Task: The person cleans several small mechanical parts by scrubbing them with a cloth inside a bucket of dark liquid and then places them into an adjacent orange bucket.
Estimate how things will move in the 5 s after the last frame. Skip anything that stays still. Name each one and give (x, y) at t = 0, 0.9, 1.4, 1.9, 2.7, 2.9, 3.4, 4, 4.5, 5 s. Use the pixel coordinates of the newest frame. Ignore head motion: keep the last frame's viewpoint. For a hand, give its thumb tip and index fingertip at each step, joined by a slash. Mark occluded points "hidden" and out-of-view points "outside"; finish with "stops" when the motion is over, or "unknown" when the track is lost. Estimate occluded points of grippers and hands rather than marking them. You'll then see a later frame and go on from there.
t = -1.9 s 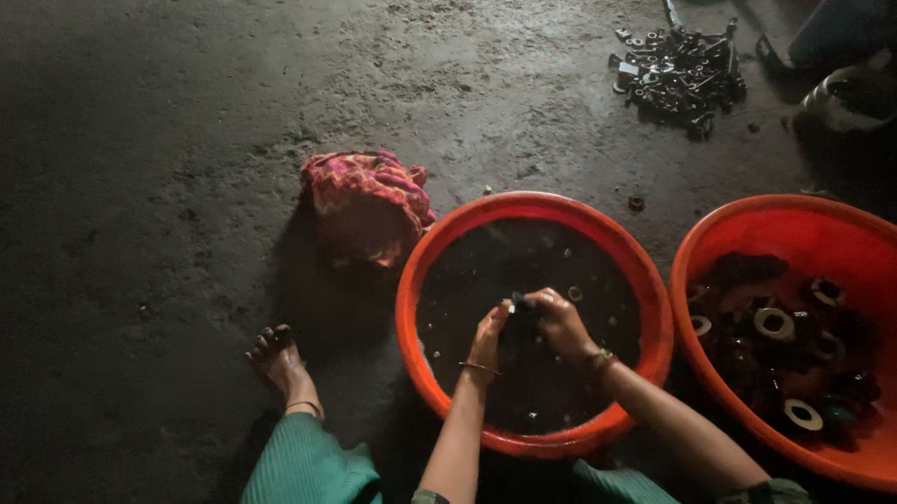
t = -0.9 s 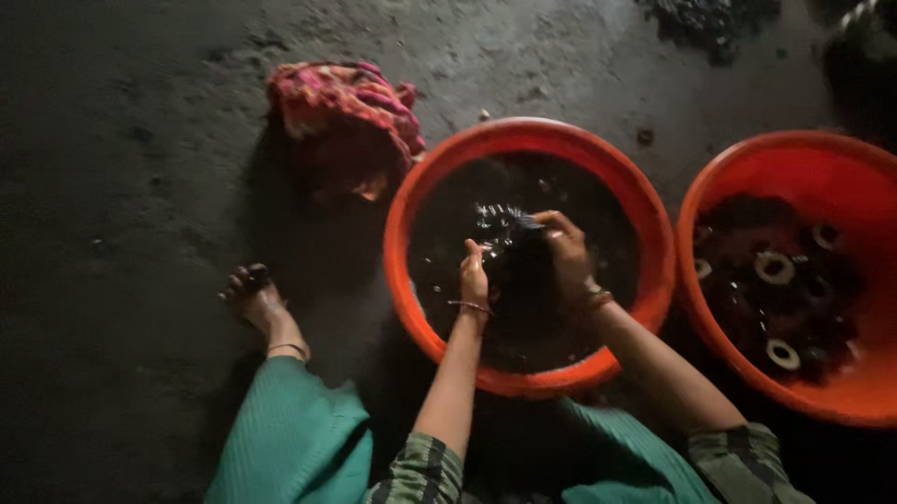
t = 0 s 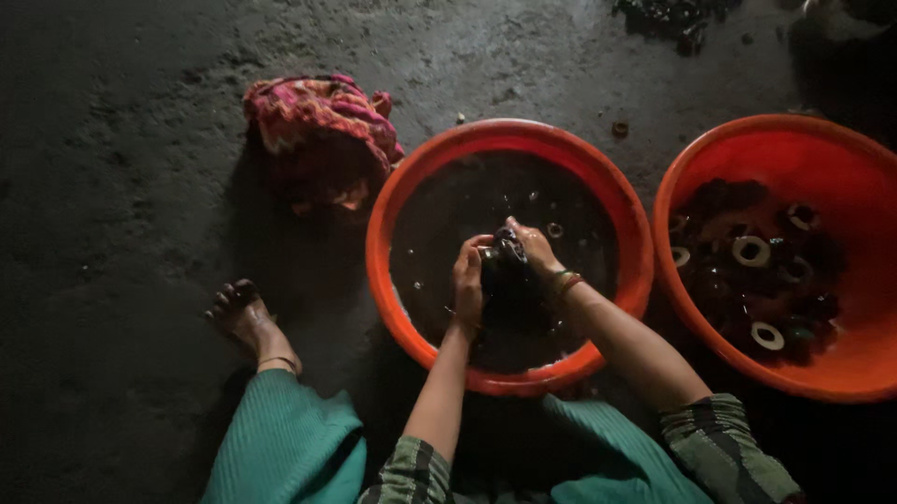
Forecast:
dark blue scrubbing cloth: (514, 259) (492, 229) (490, 254) (516, 245) (504, 242) (513, 241) (504, 257) (517, 255) stops
dark round metal part with pale ring end: (493, 258) (465, 266) (459, 255) (466, 278) (484, 267) (479, 263) (476, 251) (561, 225) (773, 245) (762, 269)
left hand: (471, 248)/(491, 240) (450, 251)/(453, 247) (442, 248)/(455, 246) (476, 270)/(478, 262) (472, 252)/(477, 257) (463, 254)/(480, 259) (445, 241)/(464, 243) (469, 243)/(500, 242) (460, 274)/(451, 270) (453, 271)/(454, 267)
right hand: (512, 220)/(507, 241) (497, 257)/(484, 240) (502, 259)/(491, 254) (475, 265)/(470, 257) (491, 246)/(495, 246) (488, 257)/(494, 255) (514, 241)/(515, 239) (555, 218)/(557, 210) (730, 222)/(743, 209) (548, 231)/(551, 229)

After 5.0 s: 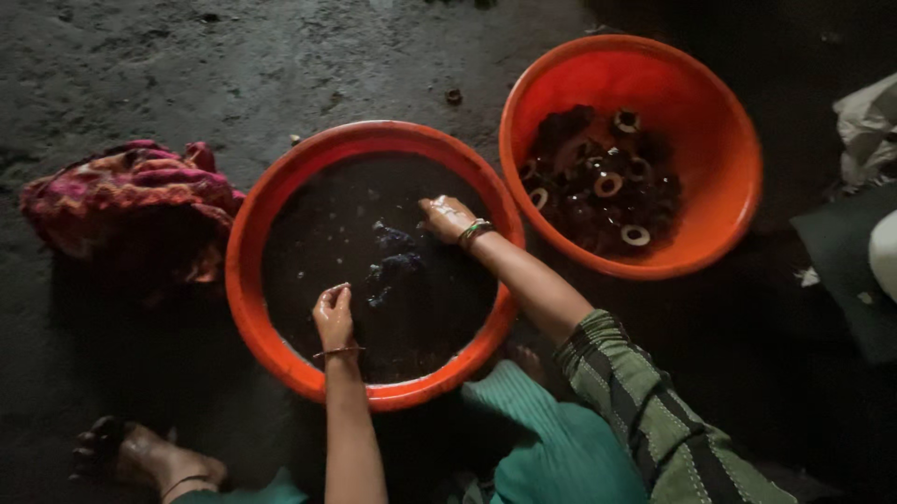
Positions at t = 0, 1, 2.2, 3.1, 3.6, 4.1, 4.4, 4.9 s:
dark blue scrubbing cloth: (394, 260) (385, 271) (390, 254) (362, 264) (375, 270) (371, 255) (402, 252) (371, 262)
green round metal part: hidden (334, 293) (358, 282) (358, 288) (361, 294) (343, 273) (335, 278) (364, 285)
left hand: (346, 289)/(346, 285) (302, 285)/(324, 270) (329, 276)/(348, 282) (337, 278)/(345, 273) (325, 276)/(350, 281) (364, 279)/(361, 262) (355, 285)/(345, 269) (383, 294)/(374, 285)
right hand: (424, 216)/(428, 212) (392, 259)/(395, 235) (386, 218)/(383, 223) (375, 265)/(359, 250) (381, 279)/(377, 275) (380, 251)/(375, 248) (414, 222)/(410, 204) (378, 251)/(369, 251)

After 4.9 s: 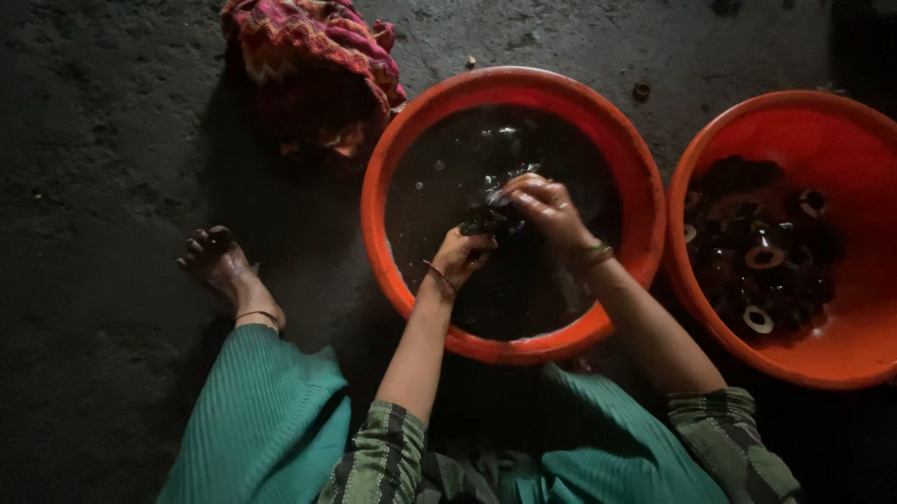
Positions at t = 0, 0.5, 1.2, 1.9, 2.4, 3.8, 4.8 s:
dark blue scrubbing cloth: (502, 207) (489, 227) (515, 232) (499, 224) (505, 223) (485, 218) (542, 195)
green round metal part: (478, 227) (482, 237) (497, 231) (493, 240) (488, 236) (477, 237) (473, 220)
left hand: (491, 243)/(487, 231) (496, 263)/(499, 237) (506, 256)/(502, 233) (505, 252)/(486, 230) (498, 254)/(485, 230) (487, 246)/(485, 242) (483, 235)/(481, 232)
right hand: (515, 200)/(506, 197) (492, 224)/(492, 215) (510, 213)/(498, 225) (518, 238)/(486, 220) (520, 221)/(508, 215) (496, 236)/(479, 219) (542, 204)/(543, 181)

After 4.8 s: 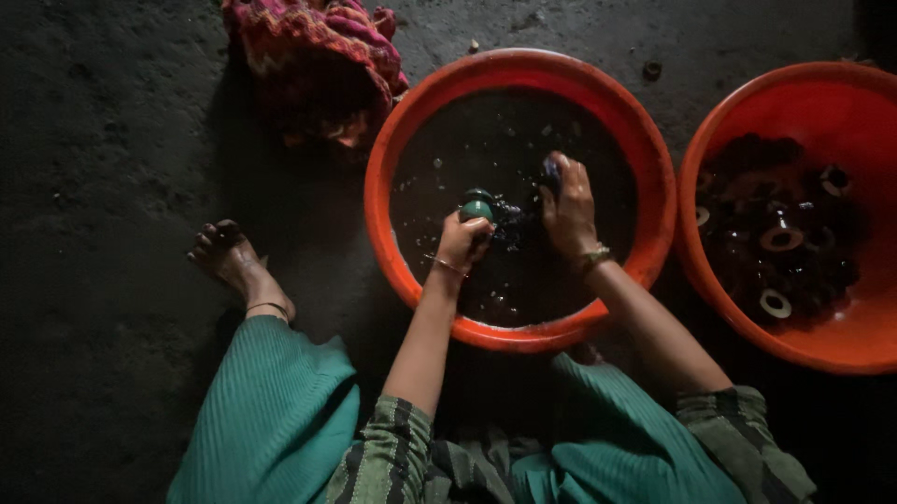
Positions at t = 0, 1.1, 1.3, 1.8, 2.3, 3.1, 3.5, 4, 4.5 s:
dark blue scrubbing cloth: (547, 182) (502, 200) (513, 214) (479, 204) (513, 209) (529, 209) (532, 212) (532, 229) (532, 229)
green round metal part: (476, 210) (483, 212) (488, 211) (476, 221) (486, 213) (520, 225) (504, 214) (498, 217) (506, 211)
left hand: (488, 225)/(485, 222) (496, 224)/(490, 215) (500, 228)/(496, 221) (502, 225)/(496, 221) (500, 229)/(495, 229) (514, 234)/(510, 215) (519, 221)/(512, 202) (520, 222)/(508, 202) (505, 217)/(504, 197)
right hand: (547, 191)/(547, 167) (504, 217)/(498, 211) (519, 210)/(514, 204) (485, 221)/(479, 205) (534, 217)/(524, 205) (533, 186)/(521, 210) (547, 181)/(532, 204) (529, 236)/(510, 221) (520, 236)/(504, 216)

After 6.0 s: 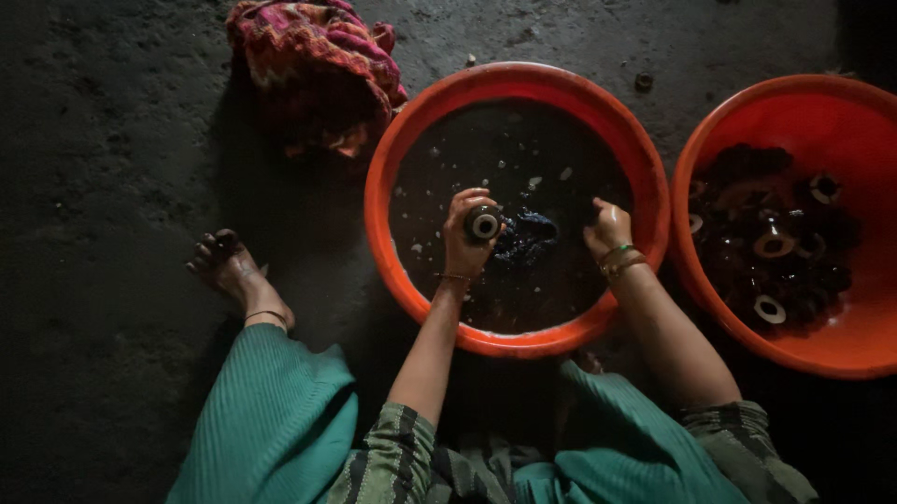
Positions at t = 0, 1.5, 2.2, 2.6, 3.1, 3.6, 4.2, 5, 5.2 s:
green round metal part: (482, 224) (510, 223) (470, 219) (480, 220) (475, 221) (482, 221) (466, 220) (474, 215) (476, 217)
left hand: (505, 224)/(491, 203) (495, 239)/(504, 207) (447, 201)/(463, 201) (461, 202)/(478, 211) (459, 198)/(469, 193) (469, 196)/(477, 197) (443, 197)/(470, 209) (448, 199)/(481, 207) (449, 199)/(484, 206)
right hand: (589, 197)/(576, 198) (529, 247)/(506, 222) (589, 193)/(576, 191) (500, 197)/(492, 193) (498, 251)/(478, 218) (531, 241)/(493, 226) (558, 214)/(547, 195) (496, 194)/(486, 185) (491, 208)/(488, 196)

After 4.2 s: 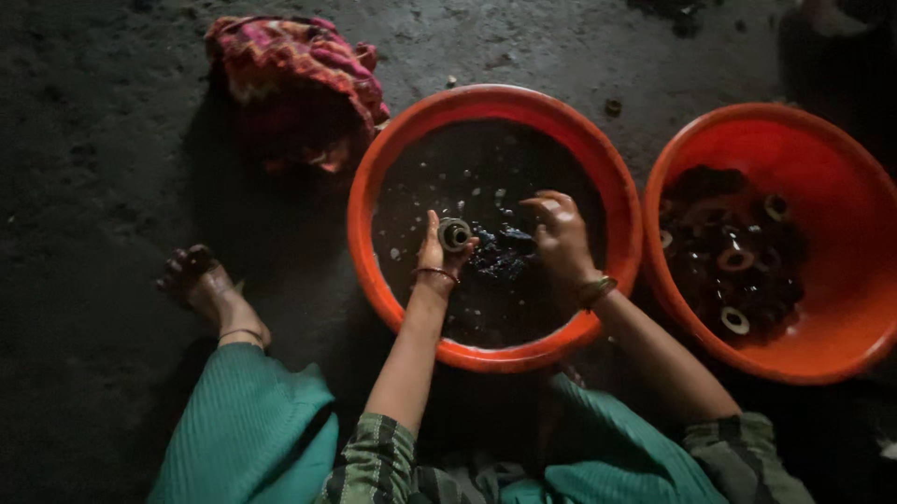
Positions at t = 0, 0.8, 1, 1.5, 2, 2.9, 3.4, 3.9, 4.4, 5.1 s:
dark blue scrubbing cloth: (502, 252) (502, 252) (502, 252) (502, 252) (502, 252) (502, 252) (473, 241) (465, 268) (535, 181) (625, 196)
green round metal part: (454, 235) (461, 230) (464, 232) (478, 231) (507, 194) (730, 213) (735, 242) stops
dark angular metal part: hidden hidden hidden hidden hidden hidden hidden hidden (483, 221) (453, 215)
left hand: (429, 212)/(455, 224) (434, 215)/(466, 223) (435, 215)/(470, 221) (445, 213)/(480, 235) (421, 212)/(450, 220) (432, 235)/(401, 247) (447, 241)/(442, 246) (466, 232)/(433, 231) (490, 239)/(482, 201) (445, 193)/(472, 197)
right hand: (542, 229)/(531, 211) (484, 210)/(475, 202) (481, 224)/(477, 212) (473, 228)/(478, 223) (503, 198)/(507, 182) (722, 185)/(740, 174) (481, 254)/(470, 226) (501, 289)/(484, 273) (529, 219)/(525, 203) (472, 230)/(484, 182)

